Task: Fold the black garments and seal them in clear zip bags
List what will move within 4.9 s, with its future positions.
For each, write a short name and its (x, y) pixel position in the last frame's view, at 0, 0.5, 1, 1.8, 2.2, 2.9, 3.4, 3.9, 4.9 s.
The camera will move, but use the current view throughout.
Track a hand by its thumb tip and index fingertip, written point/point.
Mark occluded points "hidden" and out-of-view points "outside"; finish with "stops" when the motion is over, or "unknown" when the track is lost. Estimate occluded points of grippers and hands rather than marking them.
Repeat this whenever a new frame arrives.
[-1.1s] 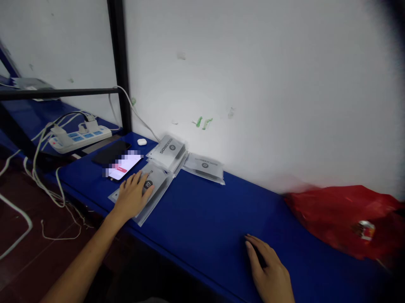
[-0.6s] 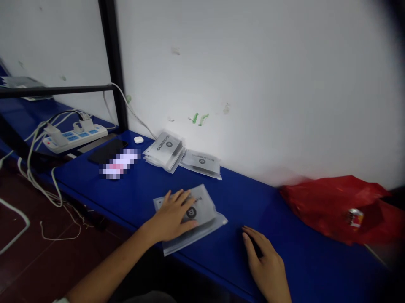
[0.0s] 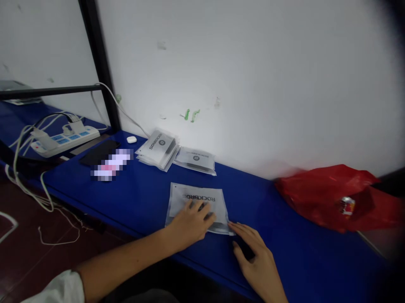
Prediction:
frosted zip bag with logo: (197, 209) (204, 202) (207, 202) (202, 198) (201, 196) (201, 198) (208, 197) (205, 208) (209, 223)
folded black garment: (199, 216) (209, 209) (213, 210) (208, 207) (205, 203) (203, 204) (208, 202) (207, 211) (212, 217)
left hand: (207, 230)/(214, 215) (210, 216)/(211, 218) (208, 209)/(213, 217) (209, 214)/(209, 217) (204, 212)/(207, 209) (193, 206)/(194, 207) (179, 201)/(179, 201) (209, 206)/(211, 194) (204, 194)/(198, 183)
right hand: (234, 239)/(227, 225) (236, 233)/(232, 224) (243, 231)/(237, 229) (235, 227)/(227, 226) (230, 221)/(223, 220) (229, 221)/(221, 222) (242, 217)/(237, 218) (231, 207)/(230, 208) (218, 214)/(218, 203)

